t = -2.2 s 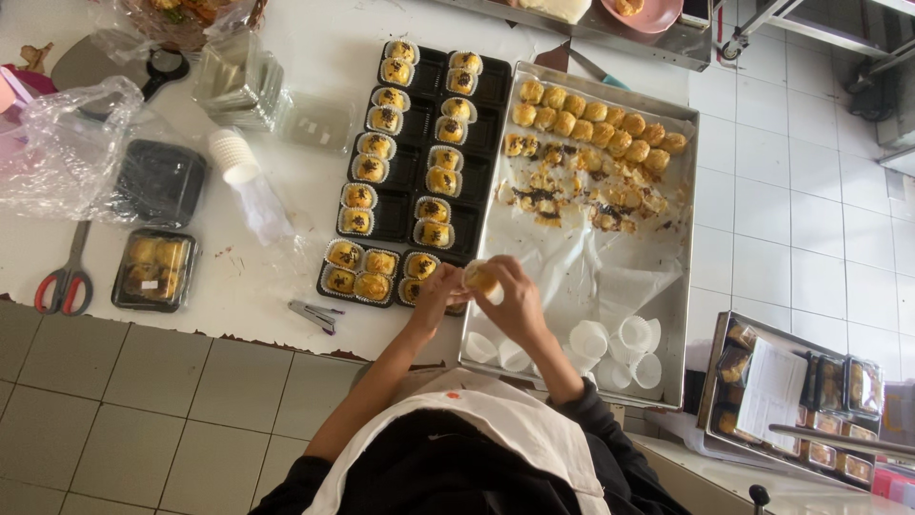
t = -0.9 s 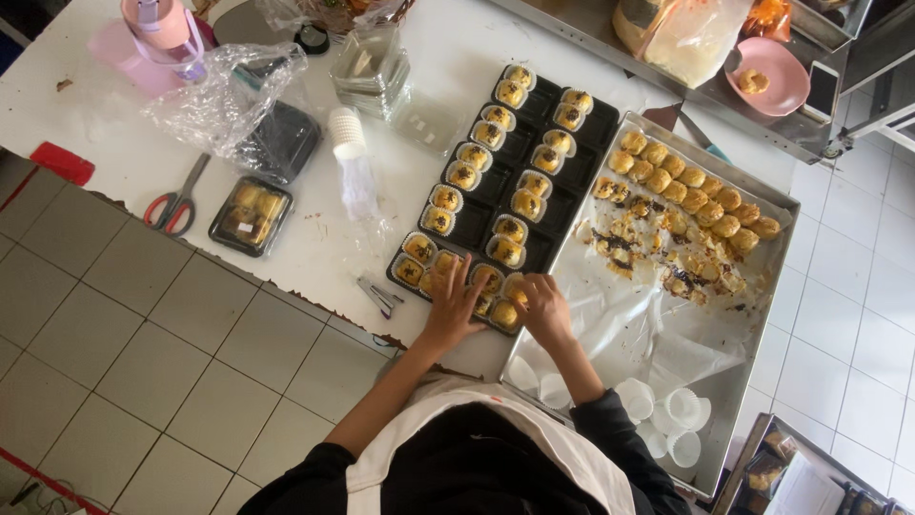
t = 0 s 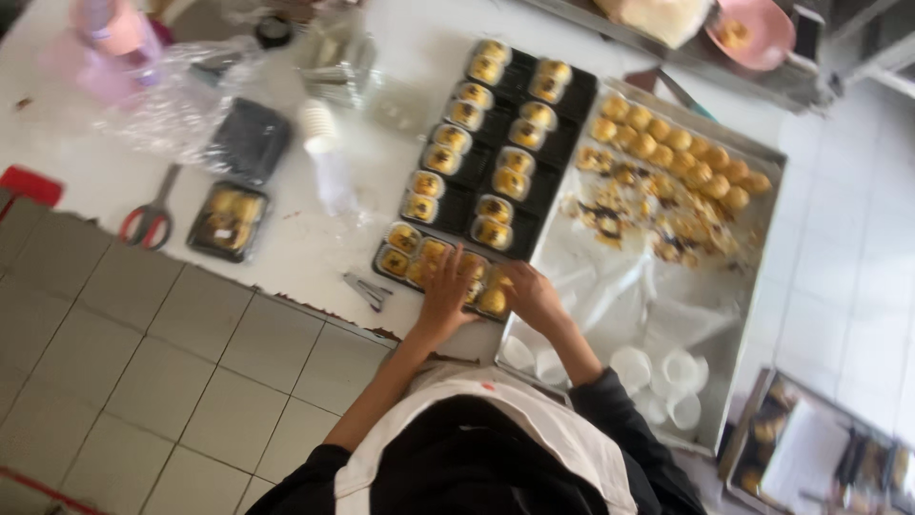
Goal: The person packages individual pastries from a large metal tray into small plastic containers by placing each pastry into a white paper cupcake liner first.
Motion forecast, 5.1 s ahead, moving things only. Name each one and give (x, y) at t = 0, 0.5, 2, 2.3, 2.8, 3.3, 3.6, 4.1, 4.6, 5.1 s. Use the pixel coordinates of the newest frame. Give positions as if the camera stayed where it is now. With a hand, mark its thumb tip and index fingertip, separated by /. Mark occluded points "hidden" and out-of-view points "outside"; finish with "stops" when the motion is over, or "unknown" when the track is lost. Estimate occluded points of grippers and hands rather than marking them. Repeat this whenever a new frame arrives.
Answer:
golden pastry: (733, 199) (733, 199) hidden hidden (732, 195) (744, 203) (756, 206) (723, 230) (575, 231) (548, 240)
white paper cupcake liner: hidden hidden (551, 341) (555, 343) (552, 332) (548, 312) (540, 299) (534, 173) (559, 236) (548, 244)
left hand: (484, 318)/(478, 255) (564, 334)/(555, 306) (546, 331)/(550, 322) (548, 333)/(553, 325) (551, 329)/(553, 323) (543, 307)/(544, 302) (539, 292)/(538, 283) (532, 178)/(531, 164) (538, 214)/(554, 221) (529, 225)/(545, 230)
right hand: (500, 282)/(498, 261) (655, 291)/(666, 277) (707, 204)/(729, 190) (713, 201)/(731, 185) (716, 204)/(732, 182) (732, 202)/(748, 194) (747, 202)/(770, 206) (713, 239)/(725, 231) (564, 244)/(577, 224) (538, 254)/(546, 228)

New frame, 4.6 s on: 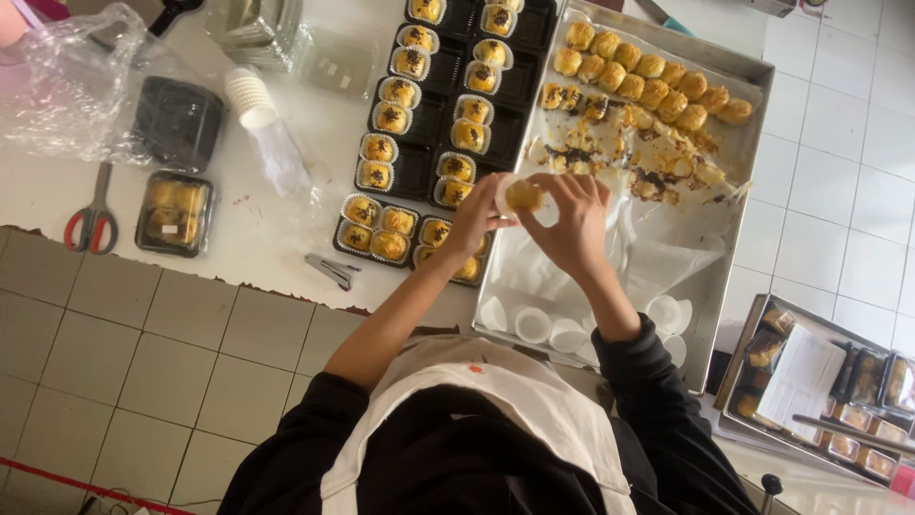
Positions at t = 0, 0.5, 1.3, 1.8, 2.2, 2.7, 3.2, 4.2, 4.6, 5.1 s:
golden pastry: (522, 196) (504, 204) (487, 190) (490, 193) (479, 204) (492, 208) stops
white paper cupcake liner: (515, 197) (506, 207) (487, 191) (489, 195) (479, 206) (492, 209) stops
white paper cupcake liner: hidden hidden hidden hidden hidden hidden hidden hidden (568, 259) (543, 268)
left hand: (490, 176)/(513, 178) (486, 187)/(507, 188) (450, 181)/(466, 171) (438, 206)/(422, 189) (443, 205)/(431, 193) (486, 218)/(478, 197) (516, 291)/(518, 295) (517, 281)/(525, 279) (506, 279)/(510, 275) (540, 287)/(545, 252)
right hand: (520, 207)/(530, 183) (495, 219)/(501, 189) (483, 202)/(492, 173) (492, 200)/(497, 193) (483, 215)/(480, 195) (544, 235)/(560, 196) (700, 300)/(698, 263) (704, 296)/(703, 289) (684, 299)/(679, 292) (691, 262)/(688, 237)

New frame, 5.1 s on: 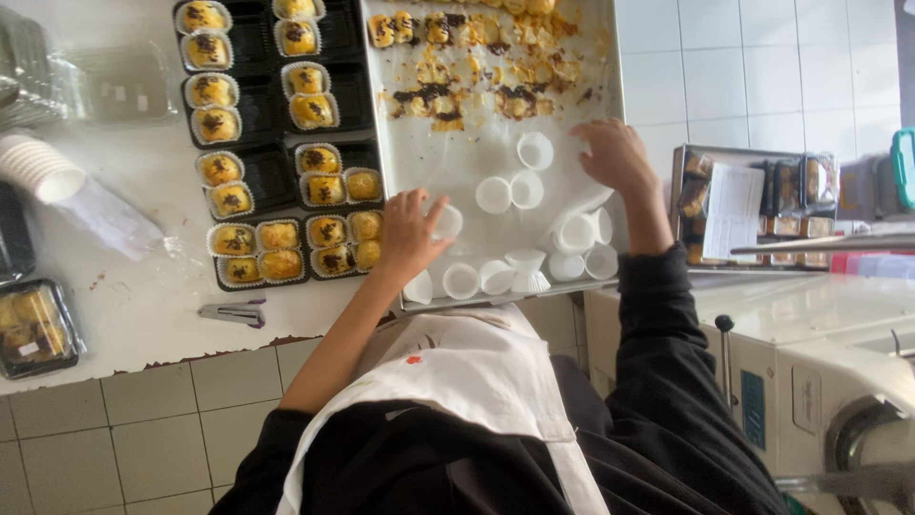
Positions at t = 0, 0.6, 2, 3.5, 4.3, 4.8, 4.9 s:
golden pastry: hidden (544, 11) (545, 3) (558, 13) (561, 34) (427, 220) (424, 222)
white paper cupcake liner: (446, 222) (457, 240) (435, 228) (434, 234) (441, 230) (424, 223) (422, 225)
left hand: (450, 241)/(440, 206) (444, 231)/(438, 229) (426, 229)/(421, 231) (427, 235)/(422, 234) (430, 225)/(422, 224) (411, 208)/(407, 214) (405, 207)/(404, 213)
right hand: (584, 155)/(573, 131) (541, 31)/outside (531, 30)/outside (553, 29)/(562, 5) (554, 53)/(574, 10) (415, 230)/(432, 203) (410, 234)/(428, 206)

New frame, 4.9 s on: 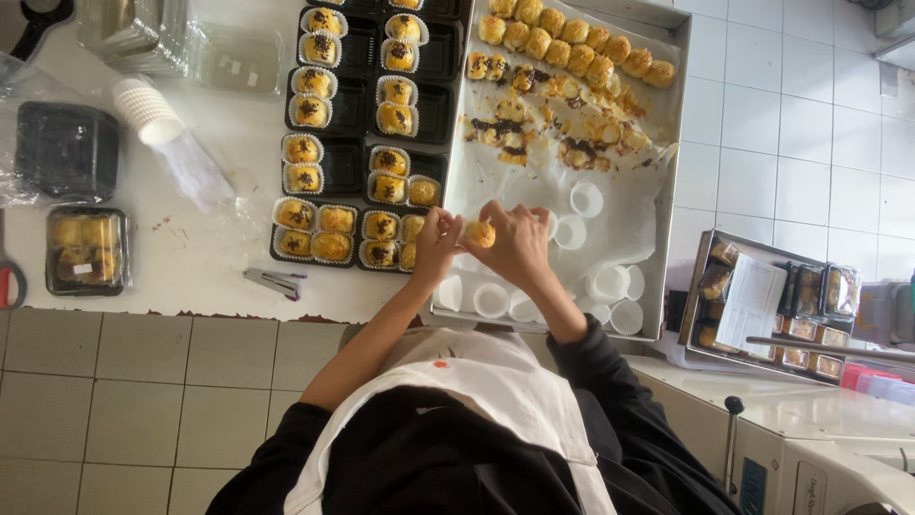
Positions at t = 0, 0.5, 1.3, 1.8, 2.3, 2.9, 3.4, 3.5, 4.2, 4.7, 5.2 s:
golden pastry: (480, 233) (467, 231) (426, 170) (440, 162) stops
golden pastry: (659, 73) (659, 73) (659, 73) (659, 73) (665, 84) (655, 82) (664, 80) (669, 75) (722, 85) (587, 196) (523, 196)
white paper cupcake liner: (470, 237) (470, 235) (425, 170) (440, 162) stops
white paper cupcake liner: (545, 225) (545, 225) (545, 225) (545, 225) (545, 225) (545, 225) (545, 225) (545, 225) (545, 225) (548, 223) (514, 203)
left hand: (459, 217)/(455, 223) (449, 213)/(452, 216) (368, 197)/(365, 183) (378, 195)/(374, 186) (375, 187)/(370, 176) (396, 190)/(394, 181) (402, 196)/(400, 187) (402, 198)/(400, 189) (429, 204)/(428, 194) (541, 219)/(533, 213) (504, 199)/(504, 195)
right hand: (462, 242)/(485, 220) (456, 244)/(469, 216) (422, 186)/(428, 163) (455, 164)/(456, 135) (652, 107)/(675, 72) (643, 93)/(651, 72) (654, 91)/(669, 72) (658, 86)/(673, 70) (736, 68)/(739, 68) (583, 201)/(589, 186) (510, 207)/(532, 189)

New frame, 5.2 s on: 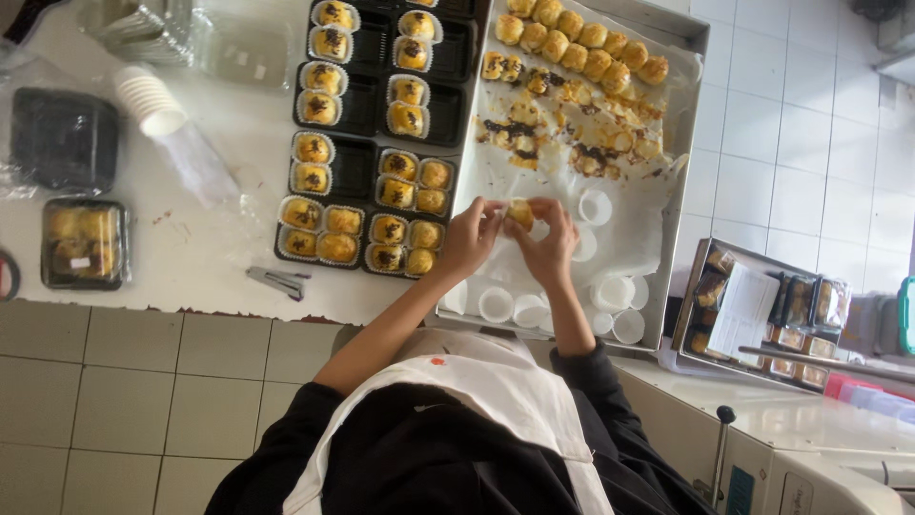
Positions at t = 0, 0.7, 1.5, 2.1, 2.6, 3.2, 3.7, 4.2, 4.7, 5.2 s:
golden pastry: (519, 213) (393, 214) (346, 175) stops
white paper cupcake liner: (509, 219) (392, 216) (346, 175) stops
white paper cupcake liner: (583, 245) (583, 245) (583, 245) (583, 245) (527, 223) (490, 231) (491, 240) (483, 239) (481, 239) (480, 261)
white parchment paper sheet: (572, 183) (572, 183) (572, 183) (572, 183) (572, 183) (572, 183) (572, 183) (572, 183) (572, 183) (562, 165)
left hand: (498, 214)/(499, 209) (369, 203)/(380, 209) (323, 186)/(308, 171) (519, 220)/(518, 204) (537, 219)/(529, 203) (492, 217)/(483, 228) (489, 224)/(484, 229) (481, 223)/(475, 228) (479, 223)/(475, 228) (482, 244)/(474, 243)
right hand: (505, 223)/(528, 204) (388, 230)/(391, 197) (486, 168)/(498, 145) (628, 238)/(656, 210) (543, 218)/(549, 186) (602, 76)/(619, 44) (599, 79)/(612, 51) (600, 77)/(611, 47) (605, 80)/(619, 54) (614, 71)/(628, 51)

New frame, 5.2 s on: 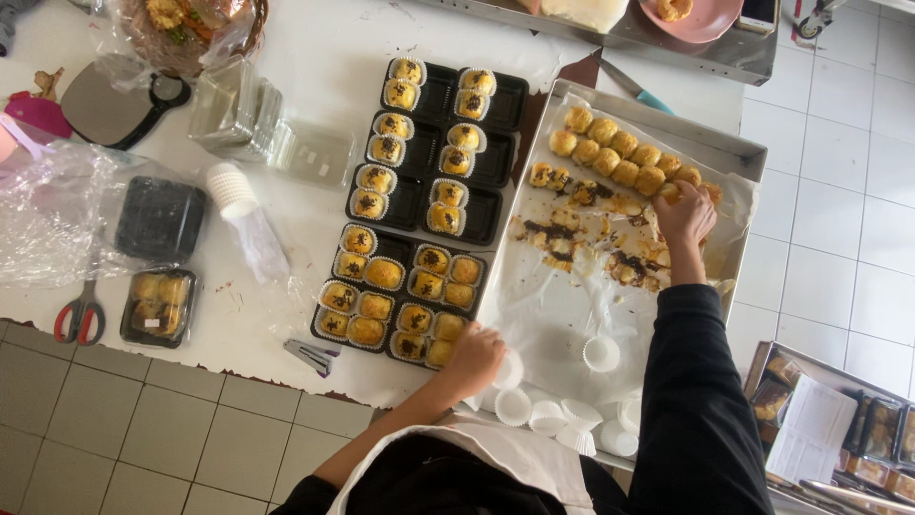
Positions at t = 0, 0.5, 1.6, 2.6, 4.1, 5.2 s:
golden pastry: (668, 193) (673, 200) (695, 193) (497, 334) (396, 248) (401, 246)
white paper cupcake liner: (506, 368) (507, 370) (504, 374) (490, 331) (395, 248) (401, 246)
left hand: (508, 351)/(502, 348) (503, 356)/(499, 355) (500, 360)/(491, 366) (485, 320)/(491, 322) (360, 264)/(351, 250) (492, 307)/(487, 288)
right hand: (661, 195)/(677, 178) (662, 209)/(677, 186) (684, 199)/(706, 182) (489, 343)/(510, 322) (393, 259)/(390, 237) (666, 152)/(666, 139)

